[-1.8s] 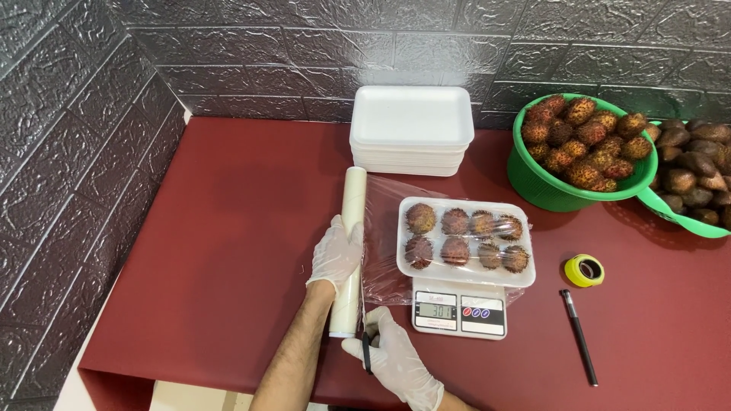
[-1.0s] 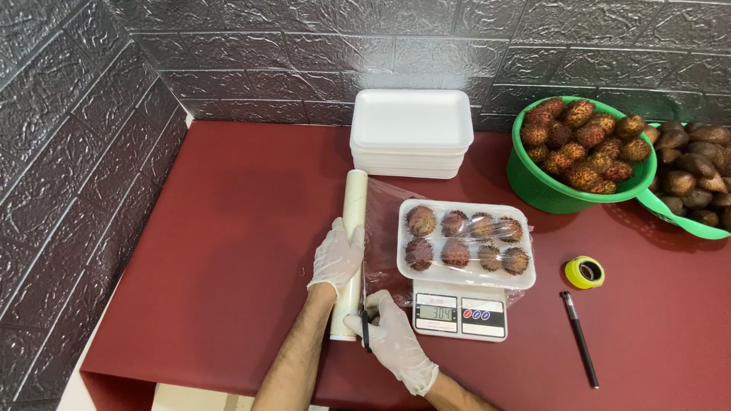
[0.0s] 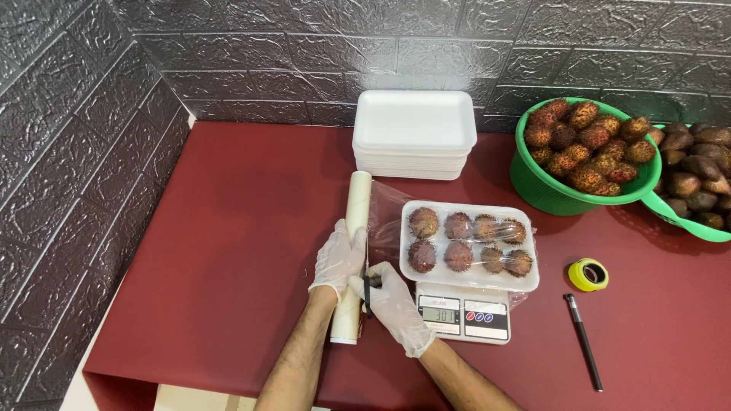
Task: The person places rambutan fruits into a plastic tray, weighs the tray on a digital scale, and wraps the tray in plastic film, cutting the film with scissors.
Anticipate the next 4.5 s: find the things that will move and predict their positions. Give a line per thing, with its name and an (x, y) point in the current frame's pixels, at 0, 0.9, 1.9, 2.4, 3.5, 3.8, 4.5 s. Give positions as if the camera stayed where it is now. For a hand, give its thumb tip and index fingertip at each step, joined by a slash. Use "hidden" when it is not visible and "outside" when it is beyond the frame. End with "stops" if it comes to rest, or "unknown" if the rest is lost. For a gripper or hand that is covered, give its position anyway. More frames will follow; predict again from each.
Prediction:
black-handled scissors: (367, 272) (368, 259) (367, 239) (365, 226) (366, 210) (367, 208) (364, 217)
right hand: (352, 278)/(365, 280) (350, 265)/(364, 270) (350, 241)/(361, 253) (351, 230)/(359, 242) (355, 212)/(362, 221) (353, 210)/(363, 222) (354, 221)/(360, 227)

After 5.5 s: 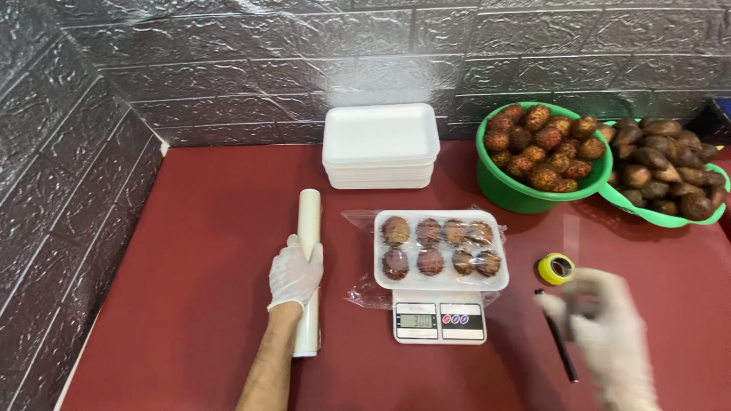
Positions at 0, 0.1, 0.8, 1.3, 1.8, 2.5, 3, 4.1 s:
black-handled scissors: (570, 280) (635, 303) (640, 341) stops
roll of plastic film: (307, 272) (310, 273) (310, 294) stops
left hand: (318, 247)/(295, 241) (320, 247)/(300, 248) (355, 252)/(355, 242) (358, 249)/(352, 236) (356, 248)/(349, 230) (358, 251)/(355, 243) (359, 256)/(368, 248) (353, 263)/(365, 256)
right hand: (540, 301)/(565, 283) (600, 309)/(640, 302) (621, 299)/(607, 294) (500, 248)/(501, 239) (509, 252)/(506, 242) (500, 255)/(500, 246) (509, 260)/(502, 244) (508, 264)/(501, 252)

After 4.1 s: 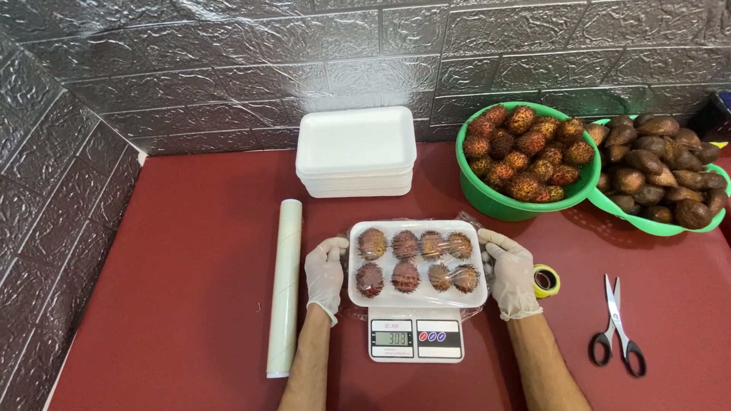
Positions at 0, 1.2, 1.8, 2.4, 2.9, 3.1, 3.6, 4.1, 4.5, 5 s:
white tray of eight rambutans: (417, 263) (417, 263) (417, 263) (417, 263) (417, 263) (417, 263) (417, 263) (417, 263) (406, 244) (407, 245)
left hand: (336, 249)/(347, 242) (335, 259)/(346, 258) (328, 260)/(338, 250) (349, 253)/(358, 246) (349, 248)/(353, 244) (353, 251)/(356, 246) (345, 239)/(355, 247) (346, 224)/(362, 238) (348, 225)/(355, 226) (356, 224)/(351, 223)
right hand: (489, 247)/(483, 234) (491, 247)/(478, 228) (494, 246)/(479, 229) (469, 248)/(462, 233) (460, 244)/(455, 231) (465, 252)/(450, 228) (477, 221)/(469, 232) (461, 218)/(455, 226) (460, 221)/(455, 219) (461, 219)/(456, 217)

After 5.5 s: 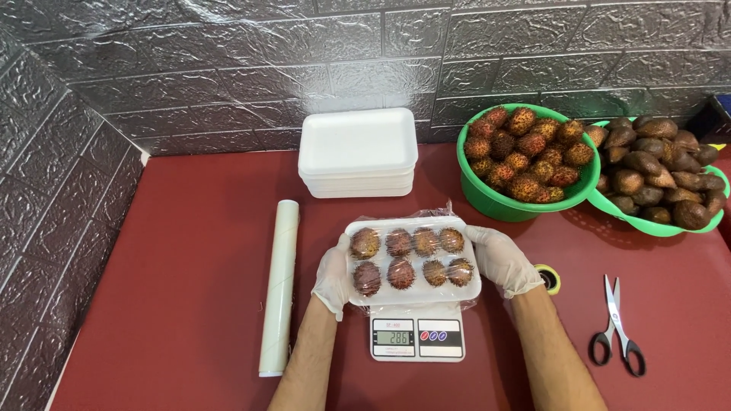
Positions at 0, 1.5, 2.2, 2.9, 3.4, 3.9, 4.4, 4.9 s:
left hand: (358, 233)/(360, 233) (366, 233)/(363, 242) (360, 237)/(363, 235) (340, 256)/(349, 246) (359, 283)/(359, 274) (334, 295)/(348, 284) (330, 296)/(340, 282) (336, 302)/(350, 278)
right hand: (451, 227)/(441, 224) (447, 206)/(440, 220) (453, 205)/(445, 222) (498, 239)/(485, 236) (481, 282)/(473, 262) (495, 291)/(486, 273) (498, 298)/(483, 275) (488, 301)/(469, 291)

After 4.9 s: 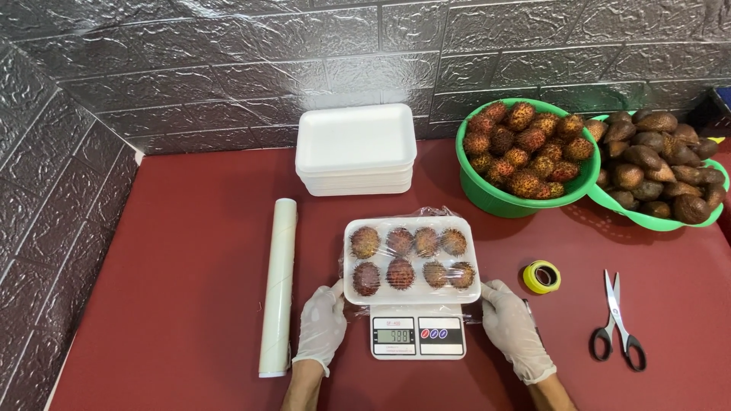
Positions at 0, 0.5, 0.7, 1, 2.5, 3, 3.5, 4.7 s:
left hand: (333, 302)/(347, 279) (342, 307)/(364, 285) (329, 277)/(358, 287) (329, 261)/(357, 269) (347, 260)/(357, 256) (348, 258)/(357, 253) (349, 260)/(357, 253) (363, 220)/(356, 228)
right hand: (485, 299)/(466, 290) (495, 318)/(459, 305) (490, 277)/(466, 295) (464, 248)/(468, 285) (461, 243)/(449, 262) (458, 249)/(444, 258) (461, 252)/(448, 261) (460, 309)/(459, 319)

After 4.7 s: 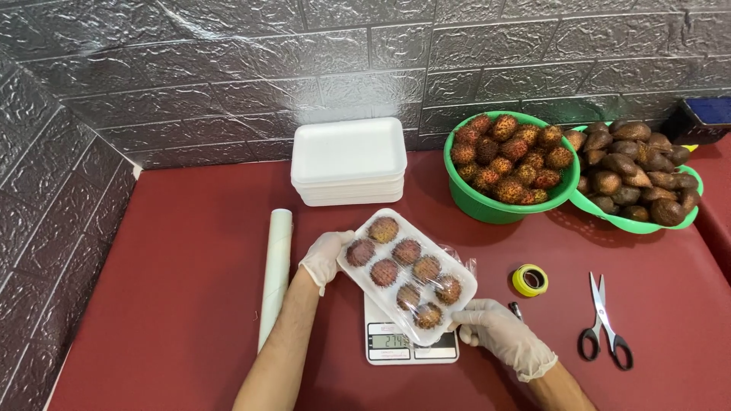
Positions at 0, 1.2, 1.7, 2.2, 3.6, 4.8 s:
left hand: (355, 232)/(349, 240) (332, 264)/(335, 253) (333, 267)/(335, 256) (328, 270)/(335, 258) (333, 272)/(332, 265) (335, 277)/(331, 268)
right hand: (450, 317)/(448, 327) (381, 212)/(383, 209) (392, 217)/(392, 217) (403, 223)/(403, 224) (388, 220)/(392, 220) (403, 221)/(399, 219)

